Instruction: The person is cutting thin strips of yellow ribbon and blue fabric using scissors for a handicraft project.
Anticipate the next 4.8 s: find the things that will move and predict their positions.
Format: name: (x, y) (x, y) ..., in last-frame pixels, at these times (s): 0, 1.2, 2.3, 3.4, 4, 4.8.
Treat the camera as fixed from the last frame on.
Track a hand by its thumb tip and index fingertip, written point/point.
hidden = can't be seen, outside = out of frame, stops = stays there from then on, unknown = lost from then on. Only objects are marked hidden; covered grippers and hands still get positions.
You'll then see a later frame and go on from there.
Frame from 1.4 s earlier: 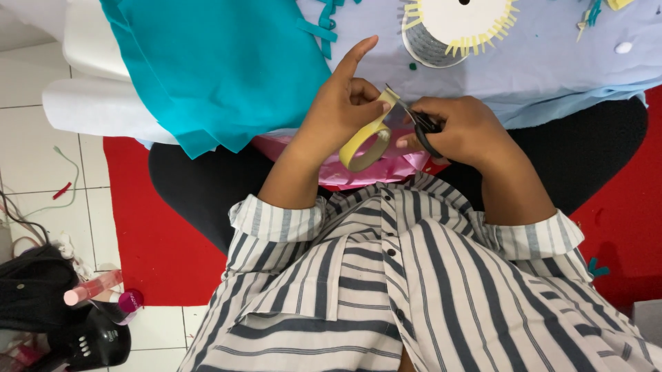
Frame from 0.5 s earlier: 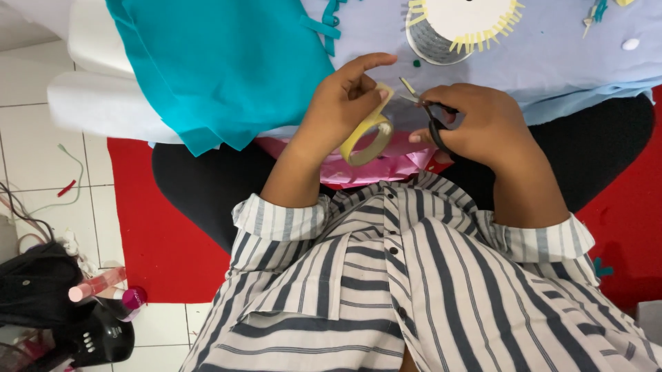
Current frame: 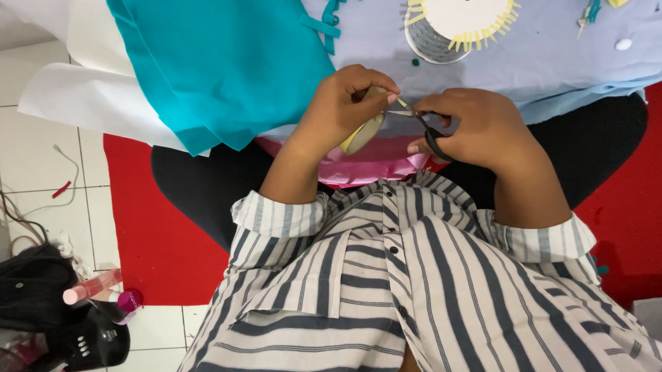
yellow tape roll: (364, 132) (377, 139) (372, 156) (361, 155) (363, 154) (346, 140)
black-handled scissors: (424, 122) (492, 57) (435, 81) (434, 81) (433, 81) (417, 99)
thin yellow tape strip: (400, 101) (380, 39) (385, 42) (386, 43) (387, 42) (371, 39)
left hand: (391, 100)/(395, 93) (364, 63)/(377, 48) (363, 77)/(378, 46) (354, 73)/(377, 49) (354, 70)/(377, 45) (350, 100)/(323, 19)
right hand: (416, 153)/(419, 110) (444, 98)/(450, 64) (412, 103)/(450, 114) (407, 105)/(448, 114) (408, 102)/(450, 116) (408, 145)/(410, 98)

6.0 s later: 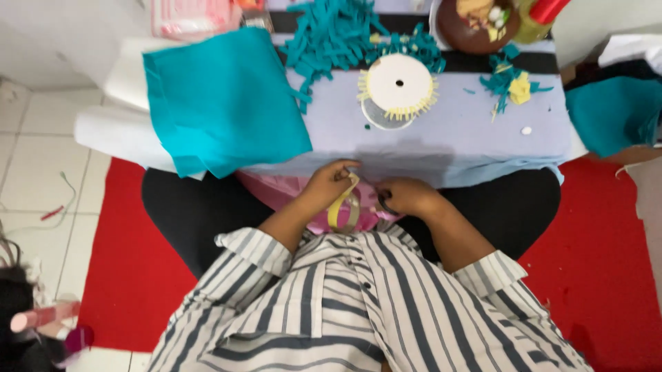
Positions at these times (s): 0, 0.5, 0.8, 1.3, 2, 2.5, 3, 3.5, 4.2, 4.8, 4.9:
yellow tape roll: (343, 211) (336, 154) (345, 155) (341, 168) (369, 148) (329, 168) (319, 177) (323, 185) (335, 158) stops
black-handled scissors: (384, 196) (387, 198) (419, 175) (394, 129) (397, 136) (378, 170) (372, 222) (377, 227) (382, 234) (417, 168) (415, 165)
left hand: (351, 181)/(358, 164) (363, 116)/(378, 69) (364, 130)/(375, 76) (370, 146)/(382, 95) (364, 152)/(380, 109) (346, 138)/(356, 94) (338, 138)/(346, 98) (336, 138)/(347, 95) (342, 119)/(351, 76) (353, 118)/(354, 69) (354, 121)/(355, 72)
right hand: (381, 202)/(376, 192) (386, 211)/(382, 197) (393, 189)/(400, 170) (377, 144)/(383, 125) (377, 146)/(388, 130) (364, 189)/(376, 176) (363, 243)/(359, 228) (367, 254)/(367, 248) (391, 250)/(382, 235) (405, 194)/(417, 158) (402, 189)/(411, 154)

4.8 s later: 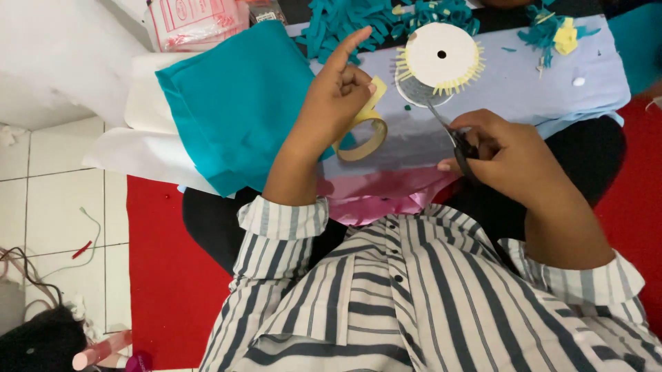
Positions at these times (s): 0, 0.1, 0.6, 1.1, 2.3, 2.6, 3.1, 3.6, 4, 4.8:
yellow tape roll: (360, 137) (360, 141) (365, 155) (368, 155) (366, 154) (364, 156) (356, 154) (359, 156) (383, 166) (379, 175)
black-handled scissors: (455, 139) (453, 137) (416, 143) (417, 143) (416, 141) (416, 140) (416, 143) (421, 148) (444, 156) (428, 127)
thin yellow tape strip: hidden hidden hidden hidden hidden (396, 112) (394, 122) (399, 125) (407, 98) (404, 90)
left hand: (373, 93)/(367, 35) (375, 97)/(369, 38) (385, 116)/(381, 52) (385, 119)/(382, 56) (383, 120)/(380, 60) (385, 118)/(387, 74) (386, 119)/(390, 113) (391, 122)/(397, 116) (390, 108)/(401, 100) (386, 108)/(398, 96)
right hand: (444, 171)/(454, 128) (440, 167)/(446, 124) (405, 168)/(410, 134) (405, 164)/(408, 132) (406, 164)/(409, 134) (407, 164)/(413, 129) (410, 168)/(414, 134) (415, 174)/(415, 141) (434, 173)/(432, 145) (411, 144)/(419, 130)

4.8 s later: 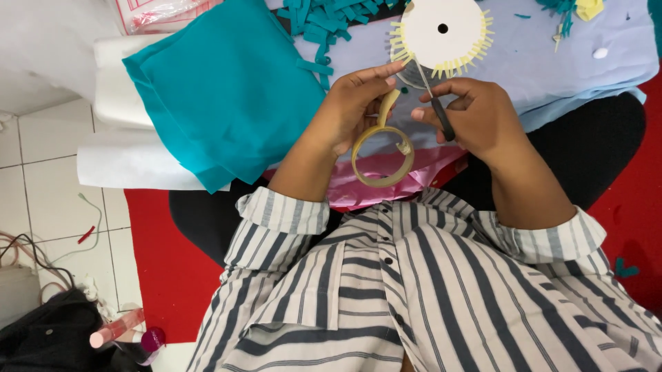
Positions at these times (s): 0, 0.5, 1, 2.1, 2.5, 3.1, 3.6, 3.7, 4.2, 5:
yellow tape roll: (382, 156) (380, 160) (379, 160) (361, 135) (365, 140) (366, 142) (364, 143) (362, 141) (355, 143) (354, 139)
black-handled scissors: (434, 102) (435, 105) (431, 105) (420, 122) (414, 123) (416, 123) (414, 124) (418, 118) (426, 126) (421, 128)
thin yellow tape strip: hidden hidden hidden hidden hidden hidden hidden (393, 91) (399, 107) (394, 107)
left hand: (388, 83)/(402, 68) (389, 86)/(399, 70) (389, 88)/(400, 70) (374, 102)/(362, 33) (383, 113)/(373, 39) (383, 113)/(375, 39) (380, 111)/(379, 48) (377, 107)/(383, 59) (385, 104)/(394, 95) (383, 95)/(390, 98)
right hand: (416, 121)/(424, 106) (418, 112)/(425, 102) (413, 113)/(422, 105) (412, 151)/(417, 120) (407, 150)/(409, 121) (406, 150)/(409, 123) (406, 149)/(409, 119) (408, 146)/(414, 112) (423, 150)/(419, 113) (419, 141)/(412, 115)

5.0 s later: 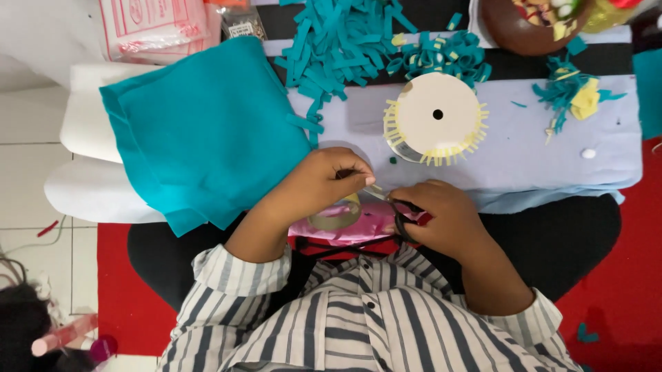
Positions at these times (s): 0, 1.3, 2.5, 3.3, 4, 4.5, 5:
yellow tape roll: (334, 214) (385, 223) (388, 224) (377, 210) (362, 204) stops
black-handled scissors: (398, 208) (429, 182) (422, 182) (424, 178) (415, 192) stops
thin yellow tape strip: (375, 187) (398, 149) (401, 149) (401, 146) (401, 146) hidden hidden
left hand: (366, 179)/(373, 182) (376, 148)/(393, 144) (377, 152)/(393, 144) (366, 148)/(371, 129) (376, 173)/(372, 112) (378, 179)/(373, 112) (377, 179)/(367, 111)
right hand: (396, 219)/(392, 194) (413, 193)/(419, 180) (405, 187)/(411, 184) (405, 186)/(411, 178) (409, 218)/(413, 187) (405, 218)/(408, 186) (417, 217)/(415, 186)

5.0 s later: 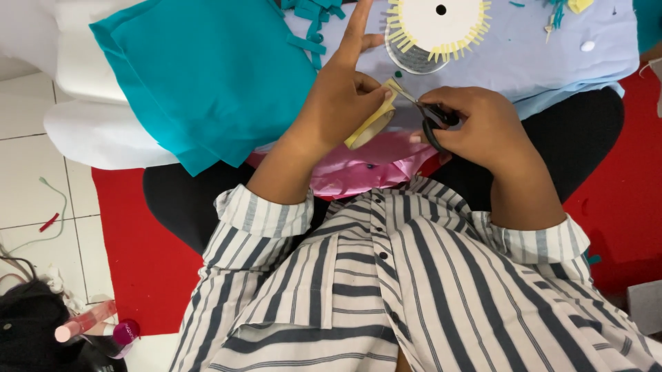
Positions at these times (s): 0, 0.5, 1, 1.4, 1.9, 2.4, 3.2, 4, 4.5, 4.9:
yellow tape roll: (369, 126) (371, 127) (371, 127) (367, 127) (360, 125) (362, 125) (387, 155) (397, 159) stops
black-handled scissors: (424, 111) (422, 110) (421, 110) (429, 102) (429, 112) (430, 117) (509, 98) (445, 88) stops
thin yellow tape strip: hidden hidden hidden (404, 76) (402, 91) (405, 100) (407, 52) (409, 54) stops
left hand: (382, 96)/outside (386, 97)/(370, 3) (384, 96)/(369, 3) (382, 94)/(386, 29) (386, 91)/(398, 80) (396, 99)/(400, 93) (385, 71)/(399, 58) (388, 90)/(402, 63) (391, 90)/(402, 62) (381, 86)/(392, 68)
right hand: (428, 136)/(424, 102) (419, 138)/(420, 101) (415, 140)/(419, 104) (422, 132)/(427, 95) (436, 138)/(427, 101) (436, 146)/(427, 111) (491, 138)/(485, 97) (428, 109)/(432, 98) stops

